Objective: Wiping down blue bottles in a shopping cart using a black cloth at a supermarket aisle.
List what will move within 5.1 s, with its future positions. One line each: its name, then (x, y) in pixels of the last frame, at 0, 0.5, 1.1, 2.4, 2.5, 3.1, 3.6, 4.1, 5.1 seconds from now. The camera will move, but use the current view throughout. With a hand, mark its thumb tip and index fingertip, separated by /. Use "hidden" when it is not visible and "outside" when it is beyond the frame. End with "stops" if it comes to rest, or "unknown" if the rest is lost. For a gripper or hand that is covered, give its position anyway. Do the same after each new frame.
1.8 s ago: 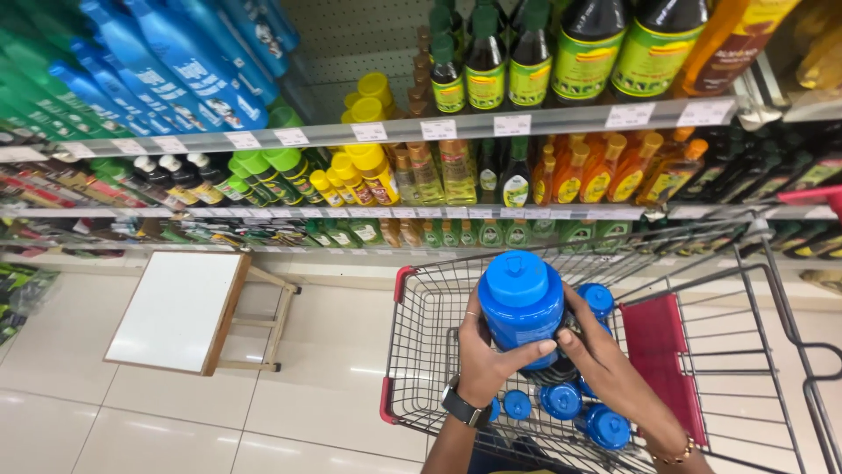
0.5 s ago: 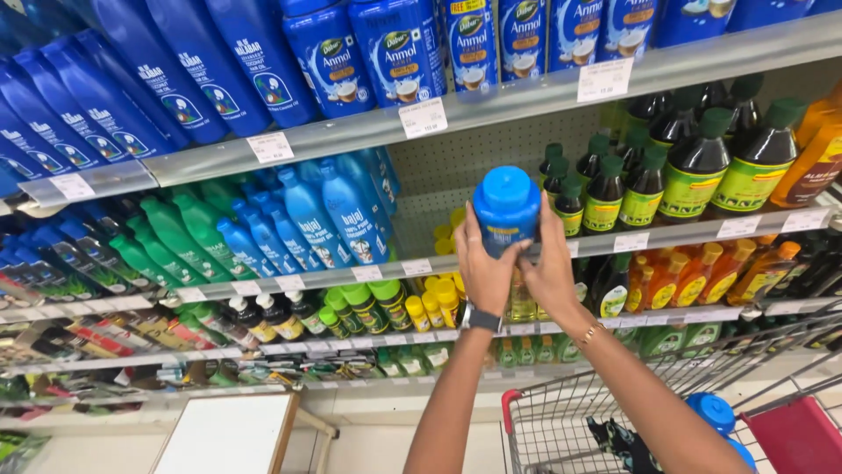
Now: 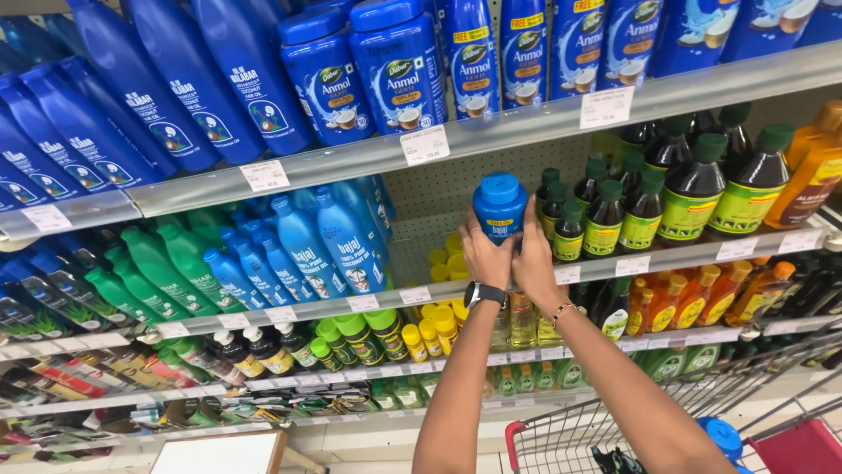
black patterned cloth: (614, 462) (614, 462) (614, 462) outside outside outside outside outside outside
left hand: (519, 233)/(469, 202) (504, 234)/(477, 216) (513, 253)/(496, 234) outside outside outside outside outside outside
right hand: (513, 247)/(537, 193) (510, 246)/(515, 226) (519, 262)/(517, 238) outside outside outside outside/(735, 443) outside/(710, 473) outside

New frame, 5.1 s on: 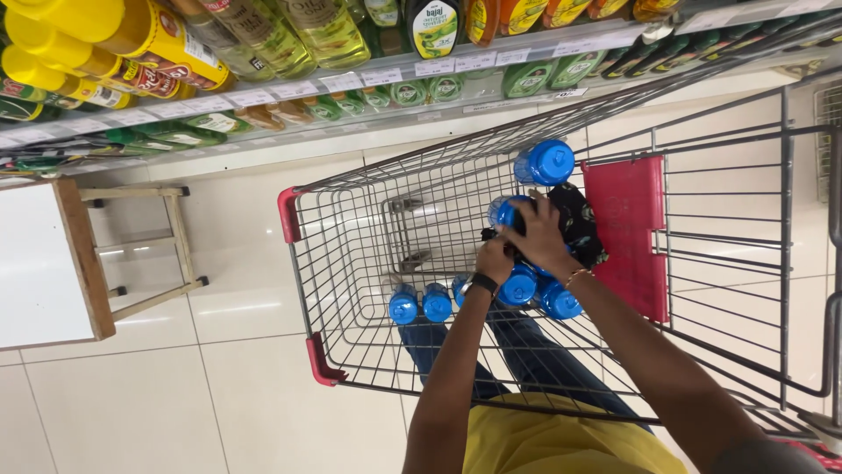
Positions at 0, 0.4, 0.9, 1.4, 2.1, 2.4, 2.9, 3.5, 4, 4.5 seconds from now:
blue plastic jar: (510, 215) (507, 218) (457, 222) (372, 265) (269, 372) (260, 399) outside outside outside outside
black patterned cloth: (574, 226) (567, 227) (507, 230) (397, 312) outside outside outside outside hidden outside
left hand: (511, 246)/(512, 239) (496, 248)/(478, 220) (457, 248)/(448, 205) (393, 285)/(331, 230) (331, 361)/(255, 328) (318, 381)/(235, 346) (271, 444)/(60, 387) (188, 457)/(32, 414) outside outside/(172, 432)
right hand: (503, 231)/(512, 202) (506, 241)/(506, 205) (475, 239)/(480, 201) (422, 269)/(451, 202) (295, 449)/(290, 399) (250, 449)/(266, 404) (322, 360)/(356, 275) outside outside outside/(338, 462)

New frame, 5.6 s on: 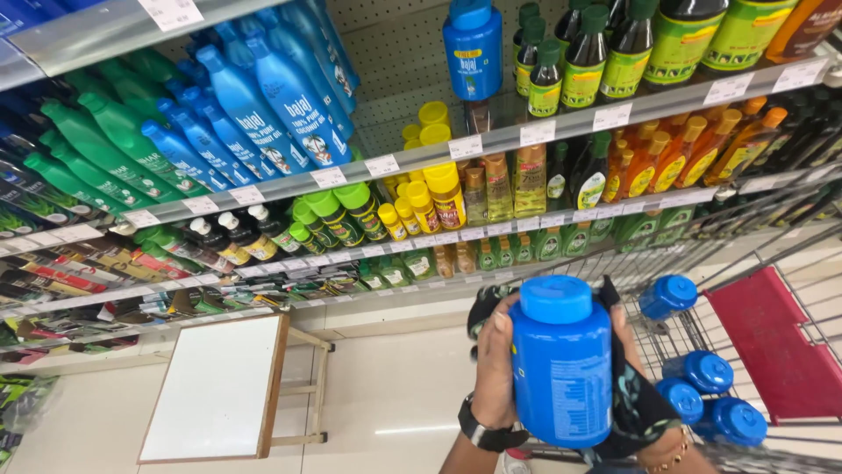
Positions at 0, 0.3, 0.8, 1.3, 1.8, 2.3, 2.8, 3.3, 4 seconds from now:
blue plastic jar: (562, 361) (555, 358) (539, 352) (556, 331) (591, 340) (550, 322) (533, 330) (550, 310) (513, 326)
black patterned cloth: (635, 395) (627, 394) (582, 333) (604, 404) (596, 410) (622, 316) (590, 332) (581, 362) (583, 344)
left hand: (496, 315)/(530, 296) (524, 339)/(507, 311) (570, 372)/(497, 290) (573, 388)/(483, 272) (603, 386)/(543, 305) (572, 355)/(502, 296) (550, 344)/(511, 302) (571, 353)/(478, 306) (538, 340)/(484, 304)
right hand: (619, 306)/(594, 287) (604, 309)/(563, 289) (573, 352)/(577, 322) (603, 329)/(583, 329) (593, 328)/(586, 322) (676, 282)/(611, 255) (601, 336)/(570, 271) (588, 362)/(595, 300) (532, 380)/(558, 307)

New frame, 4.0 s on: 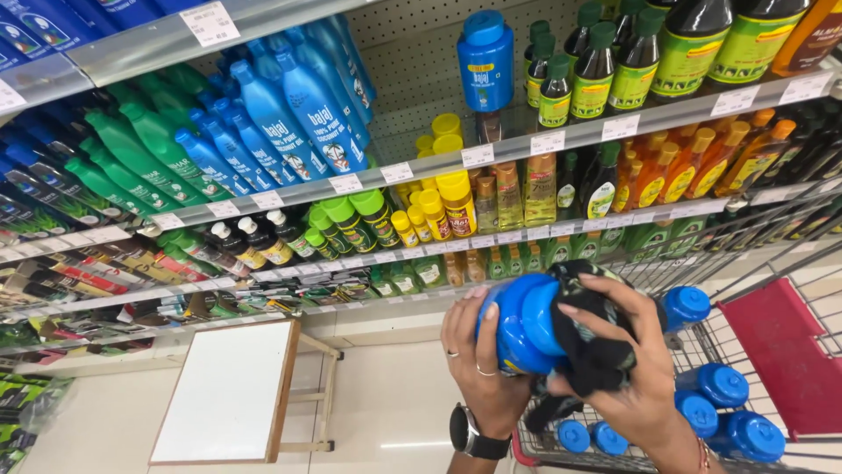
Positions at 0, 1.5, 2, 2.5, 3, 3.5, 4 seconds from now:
blue plastic jar: (524, 325) (526, 346) (533, 328) (535, 316) (541, 326) (574, 382) (571, 392)
black patterned cloth: (592, 342) (574, 354) (583, 346) (569, 365) (582, 364) (649, 361) (633, 368)
left hand: (548, 341)/(495, 302) (547, 356)/(527, 308) (542, 344)/(495, 303) (533, 337)/(483, 295) (560, 355)/(495, 301) (574, 437)/(540, 320) (568, 463)/(541, 330)
right hand: (542, 378)/(568, 307) (542, 365)/(541, 339) (575, 343)/(587, 292) (521, 374)/(542, 341) (555, 362)/(573, 342) (641, 329)/(588, 330) (681, 338)/(544, 324)

